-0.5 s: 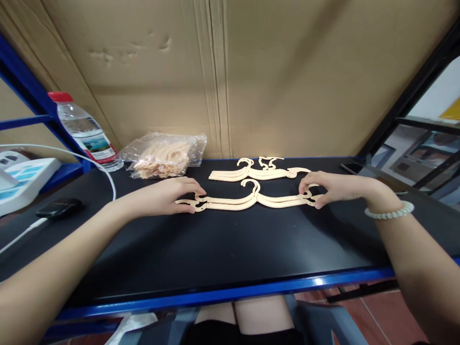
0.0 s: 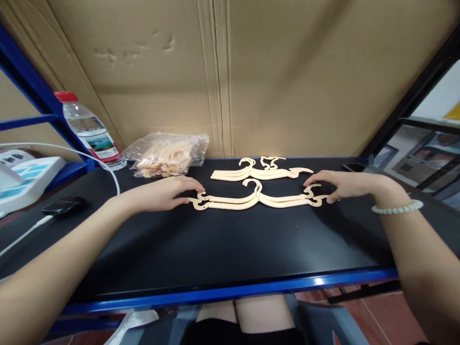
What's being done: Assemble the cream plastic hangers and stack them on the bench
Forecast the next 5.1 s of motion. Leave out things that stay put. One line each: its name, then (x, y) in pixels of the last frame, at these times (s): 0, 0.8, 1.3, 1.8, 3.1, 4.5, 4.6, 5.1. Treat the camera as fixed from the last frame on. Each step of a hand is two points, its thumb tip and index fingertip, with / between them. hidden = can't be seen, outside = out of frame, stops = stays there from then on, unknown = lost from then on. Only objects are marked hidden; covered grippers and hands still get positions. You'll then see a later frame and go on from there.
left hand: (194, 199)/(205, 195) (187, 199)/(198, 193) (185, 197)/(195, 193) (192, 192)/(198, 188) (195, 174)/(196, 177) (195, 180)/(202, 178) (198, 176)/(205, 174) (217, 179)/(225, 177)
right hand: (329, 200)/(305, 188) (328, 197)/(308, 186) (323, 195)/(313, 189) (318, 190)/(310, 182) (308, 158)/(309, 163) (313, 152)/(311, 158) (308, 151)/(307, 157) (279, 173)/(278, 174)

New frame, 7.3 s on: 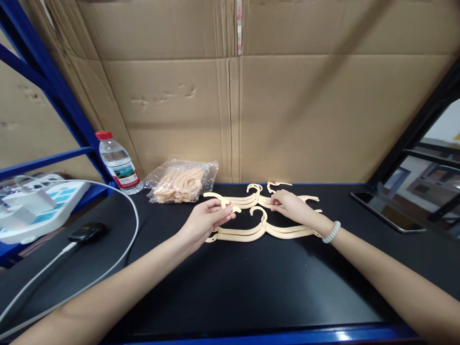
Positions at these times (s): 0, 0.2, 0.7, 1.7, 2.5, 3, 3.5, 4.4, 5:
cream plastic hanger: (258, 201) (259, 201) (275, 186) (288, 195) (289, 200) (286, 203) (281, 207) (278, 202) (280, 221)
cream hanger end piece: (223, 201) (224, 201) (221, 197) (216, 198) (221, 201) (217, 201) (212, 202) (210, 207) (210, 214)
left hand: (236, 209)/(229, 207) (237, 210)/(231, 206) (234, 207)/(231, 199) (233, 204)/(228, 205) (236, 214)/(228, 214) (236, 216)/(224, 215) (229, 213)/(220, 211) (238, 213)/(225, 213) (211, 211)/(205, 209)
right hand: (272, 205)/(274, 208) (272, 205)/(275, 209) (286, 193)/(284, 191) (286, 198)/(291, 211) (288, 202)/(291, 219) (283, 206)/(289, 223) (280, 207)/(280, 224) (278, 198)/(280, 210) (278, 223)/(283, 226)

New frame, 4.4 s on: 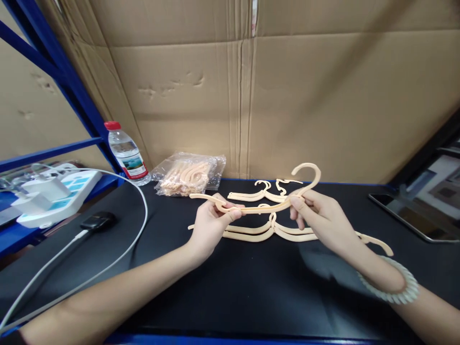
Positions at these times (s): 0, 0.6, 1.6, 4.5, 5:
cream plastic hanger: (291, 201) (292, 223) (279, 237) (280, 229) (280, 229)
cream hanger end piece: (216, 203) (216, 210) (210, 235) (221, 233) (221, 233)
left hand: (246, 211)/(232, 210) (217, 207)/(211, 204) (202, 233)/(201, 236) (225, 216)/(227, 197) (223, 218)/(229, 200)
right hand: (290, 197)/(292, 210) (288, 223)/(293, 227) (281, 238)/(286, 239) unknown

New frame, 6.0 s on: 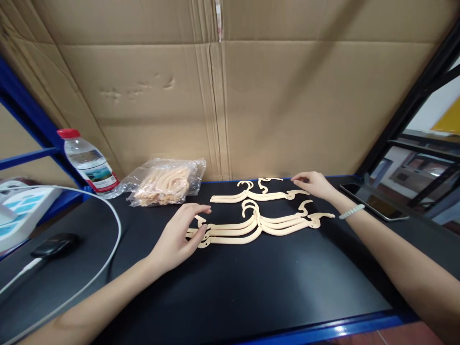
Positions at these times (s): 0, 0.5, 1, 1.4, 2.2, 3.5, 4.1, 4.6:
cream plastic hanger: (248, 195) (248, 195) (248, 195) (248, 195) (247, 197) (264, 179) (272, 197) (274, 202)
cream hanger end piece: (264, 183) (262, 183) (258, 184) (250, 192) (197, 210) (192, 205) (183, 207) (188, 213)
left hand: (205, 224)/(211, 211) (205, 225)/(211, 214) (204, 227)/(212, 215) (217, 228)/(219, 215) (215, 221)/(214, 216) (211, 211)/(208, 215) (208, 212)/(207, 217) (213, 221)/(212, 224)
right hand: (295, 181)/(290, 183) (260, 188)/(266, 188) (258, 186)/(263, 188) (253, 193)/(252, 192) (259, 199)/(255, 200) (276, 188)/(271, 182) (274, 201)/(277, 213) (272, 205)/(279, 222)

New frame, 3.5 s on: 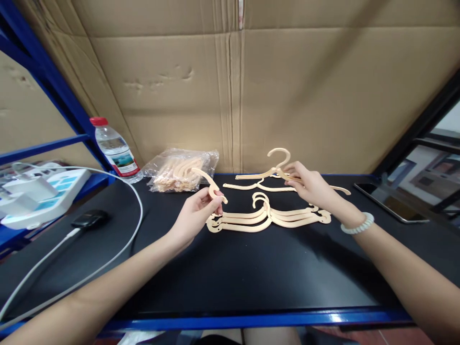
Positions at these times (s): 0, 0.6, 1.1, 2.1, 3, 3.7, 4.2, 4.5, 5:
cream plastic hanger: (276, 172) (285, 188) (288, 193) (286, 196) (279, 201) (282, 194) (284, 190) (274, 213) (271, 223)
cream hanger end piece: (213, 187) (208, 187) (214, 192) (210, 191) (204, 191) (201, 197) (215, 194) (211, 220) (205, 233)
left hand: (226, 197)/(223, 201) (224, 197)/(222, 202) (229, 205)/(227, 209) (224, 204)/(222, 209) (222, 201)/(215, 205) (226, 204)/(219, 206) (215, 191)/(207, 190) (205, 222)/(202, 221) (200, 231)/(196, 233)
right hand: (288, 180)/(284, 175) (287, 192)/(289, 204) (285, 195)/(291, 211) (283, 198)/(290, 215) (276, 203)/(280, 220) (277, 195)/(282, 212) (277, 191)/(287, 198) (274, 210)/(279, 214) (272, 223)/(277, 225)

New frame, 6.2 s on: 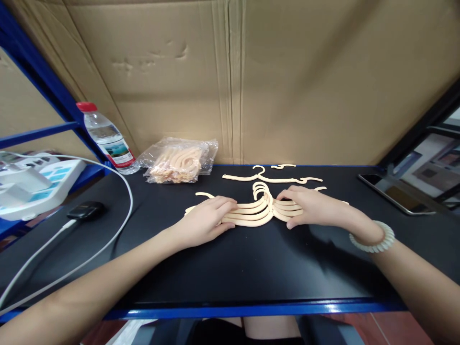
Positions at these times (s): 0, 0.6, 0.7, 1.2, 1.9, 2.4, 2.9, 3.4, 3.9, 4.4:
left hand: (234, 224)/(239, 211) (237, 216)/(240, 206) (236, 215)/(241, 204) (213, 215)/(221, 190) (201, 208)/(213, 193) (203, 205)/(207, 203) stops
right hand: (288, 225)/(277, 202) (286, 217)/(279, 197) (286, 216)/(279, 196) (286, 216)/(279, 197) (286, 216)/(280, 197) (287, 215)/(280, 197) (287, 216)/(280, 198) (287, 216)/(280, 198) (287, 216)/(281, 198) (247, 224)/(241, 199)

